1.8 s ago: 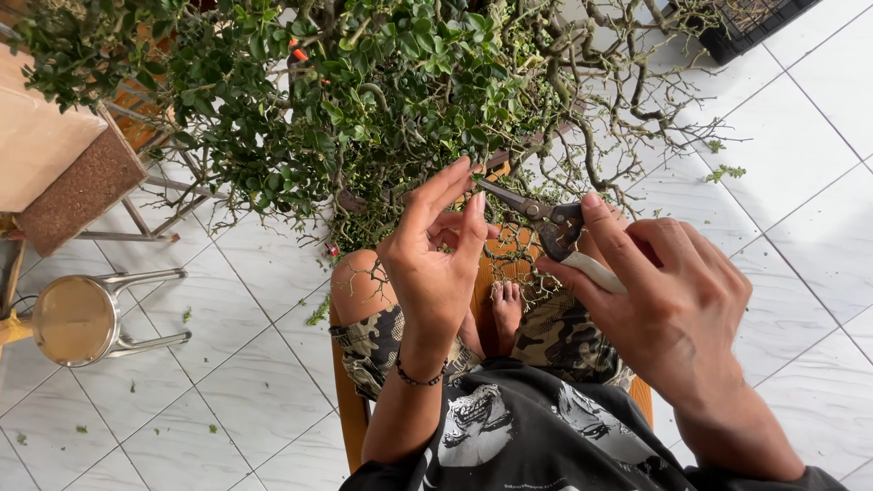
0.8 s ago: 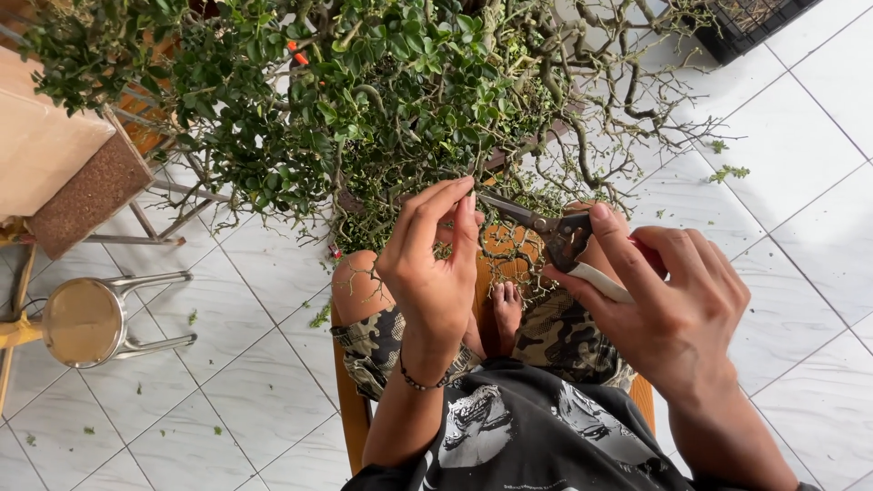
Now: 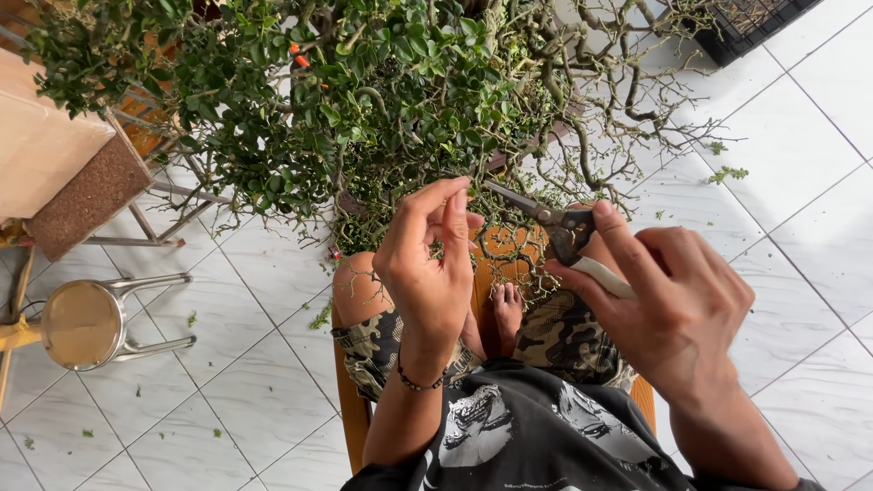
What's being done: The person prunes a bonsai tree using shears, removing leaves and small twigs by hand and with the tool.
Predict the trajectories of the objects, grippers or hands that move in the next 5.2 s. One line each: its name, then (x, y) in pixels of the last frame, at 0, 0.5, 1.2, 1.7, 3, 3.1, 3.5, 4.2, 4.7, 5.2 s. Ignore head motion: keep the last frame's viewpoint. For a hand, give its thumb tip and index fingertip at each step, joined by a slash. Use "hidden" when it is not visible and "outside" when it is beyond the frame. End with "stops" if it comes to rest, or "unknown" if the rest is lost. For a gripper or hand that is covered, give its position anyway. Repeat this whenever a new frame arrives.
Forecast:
pruning shears with red and white handles: (569, 230) (594, 214) (574, 189) (633, 215) (605, 306) (608, 306) (608, 304) (611, 305) (612, 305) (616, 311)
left hand: (458, 199)/(462, 187) (476, 190)/(467, 173) (468, 191)/(457, 181) (457, 185)/(461, 172) (464, 162)/(480, 145) (468, 165)/(477, 151) (460, 165)/(467, 165) (487, 183)/(477, 182) (495, 174)/(490, 186) (253, 307)/(259, 309)
right hand: (554, 257)/(596, 211) (603, 244)/(616, 256) (583, 206)/(637, 236) (657, 245)/(653, 263) (622, 318)/(594, 314) (624, 317)/(595, 312) (627, 316)/(596, 310) (629, 318)/(598, 318) (629, 318)/(599, 321) (634, 325)/(603, 327)

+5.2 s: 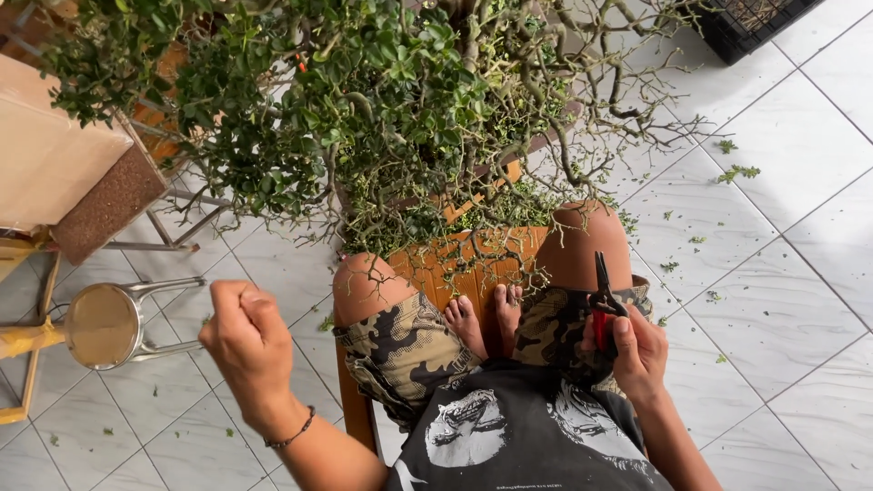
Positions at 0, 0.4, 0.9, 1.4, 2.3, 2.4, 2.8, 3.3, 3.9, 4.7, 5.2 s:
pruning shears with red and white handles: (606, 306) (620, 322) (620, 192) (549, 198) (545, 196) (543, 195) (540, 211) (532, 198) (526, 200) stops
left hand: (247, 300)/(253, 303) (225, 336)/(180, 300) (470, 231)/(494, 202) (471, 211)/(515, 151) (474, 211)/(505, 144) (475, 202)/(503, 142) (472, 215)/(517, 160) (460, 211)/(497, 154) (472, 208)/(495, 152) (471, 209)/(500, 152) (457, 216)/(491, 160)
right hand: (622, 318)/(594, 322) (630, 344)/(603, 297) (608, 234)/(648, 170) (547, 225)/(552, 180) (542, 216)/(539, 171) (542, 213)/(537, 173) (551, 237)/(528, 217) (540, 225)/(519, 224) (535, 227)/(517, 214) (523, 236)/(536, 190) (529, 233)/(521, 249)

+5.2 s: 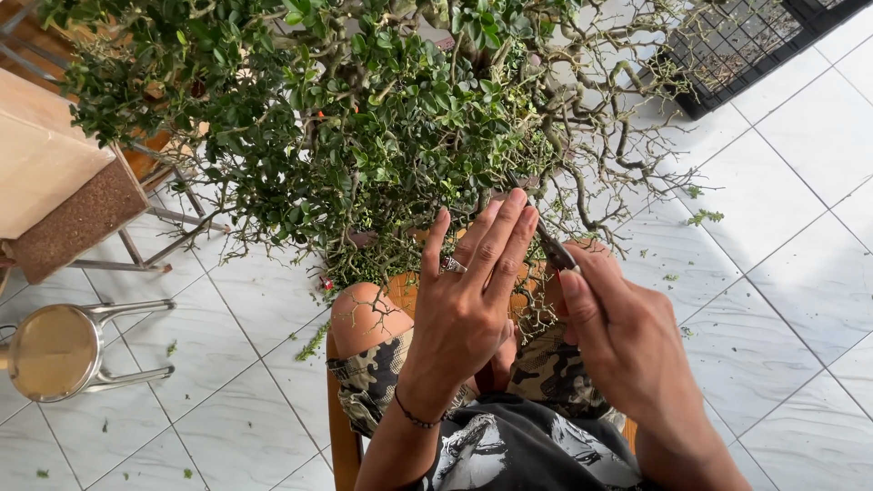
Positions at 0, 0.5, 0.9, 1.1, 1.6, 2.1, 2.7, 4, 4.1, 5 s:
pruning shears with red and white handles: (559, 255) (550, 238) (552, 241) (556, 248) (580, 271) (591, 205) (588, 200) (588, 204) (587, 204) (598, 205)
left hand: (486, 260)/(529, 212) (485, 251)/(523, 198) (480, 256)/(520, 201) (490, 253)/(523, 207) (517, 291)/(546, 241) (511, 245)/(548, 199) (504, 247)/(544, 197) (503, 240)/(546, 190) (491, 245)/(546, 190) (508, 241)/(552, 194)
right hand: (565, 283)/(551, 296) (570, 250)/(560, 305) (570, 253)/(568, 312) (566, 276)/(550, 239) (592, 312)/(594, 250) (601, 246)/(607, 181) (606, 239)/(601, 173) (587, 236)/(614, 177) (604, 227)/(614, 176) (605, 231)/(623, 176)

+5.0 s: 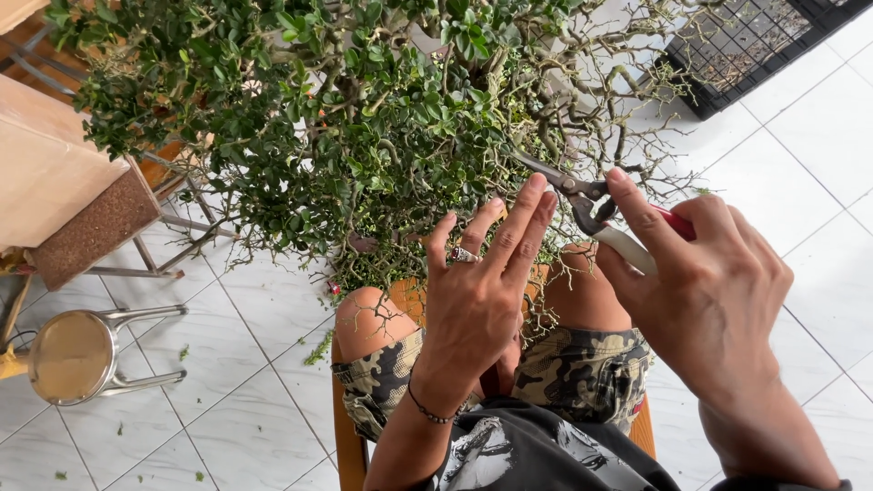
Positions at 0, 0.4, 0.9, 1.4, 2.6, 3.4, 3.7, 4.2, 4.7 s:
pruning shears with red and white handles: (593, 207) (580, 192) (575, 196) (574, 195) (560, 181) (566, 200) (598, 220) (559, 179) (592, 181)
left hand: (504, 244)/(546, 197) (496, 244)/(545, 196) (499, 249)/(547, 197) (500, 238)/(547, 192) (496, 242)/(539, 192) (503, 246)/(544, 210) (515, 263)/(555, 237) (476, 317)/(500, 287) (470, 279)/(477, 249)
right hand: (601, 234)/(617, 178) (594, 223)/(602, 166) (583, 239)/(588, 178) (582, 227)/(579, 181) (570, 211)/(584, 142) (578, 226)/(586, 171) (603, 264)/(613, 195) (570, 200)/(573, 139) (607, 207)/(600, 155)

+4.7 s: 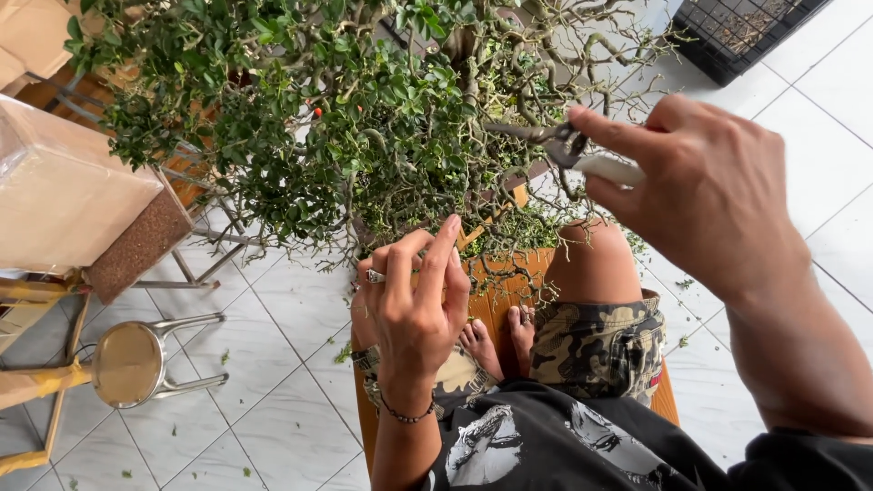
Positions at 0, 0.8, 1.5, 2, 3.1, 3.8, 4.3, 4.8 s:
pruning shears with red and white handles: (566, 146) (576, 150) (548, 136) (544, 136) (541, 118) (539, 119) (528, 113) (549, 111)
left hand: (450, 248)/(455, 219) (445, 244)/(449, 217) (468, 202)/(471, 158) (467, 202)/(470, 159) (459, 207)/(470, 164) stops
right hand: (584, 169)/(571, 119) (601, 178)/(569, 125) (573, 148)/(559, 103) (570, 143)/(557, 106) (563, 135)/(541, 81) (551, 116)/(539, 84) (550, 120)/(518, 76) (577, 137)/(542, 75)

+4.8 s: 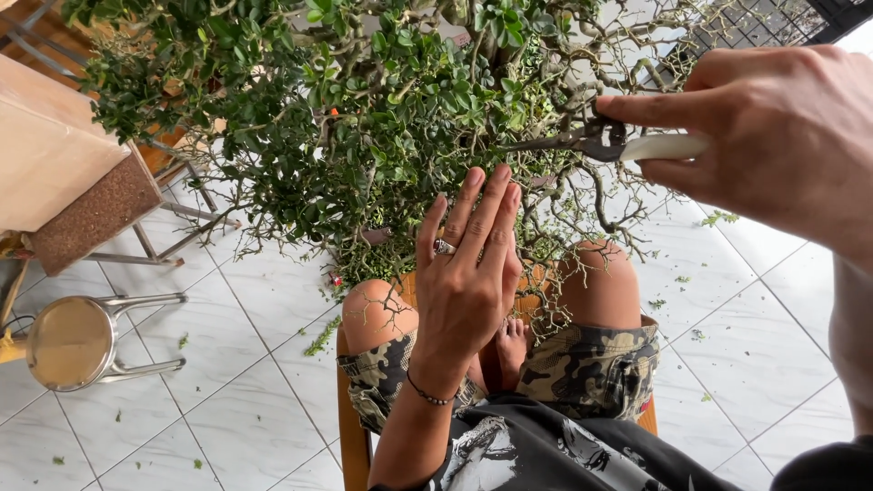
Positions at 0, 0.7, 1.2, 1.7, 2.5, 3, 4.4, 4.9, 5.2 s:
pruning shears with red and white handles: (603, 139) (617, 122) (602, 106) (595, 102) (589, 107) (620, 118) (624, 120) (606, 120) (616, 119)
left hand: (505, 235)/(514, 187) (496, 236)/(505, 201) (495, 237)/(503, 200) (490, 234)/(497, 200) (491, 236)/(499, 205) (497, 235)/(505, 203) stops
right hand: (629, 170)/(601, 101) (627, 160)/(630, 119) (605, 133)/(671, 151) (604, 126)/(652, 129) (634, 132)/(631, 107) (647, 142)/(636, 71) (644, 149)/(653, 66) (632, 140)/(630, 77) (639, 134)/(637, 88)

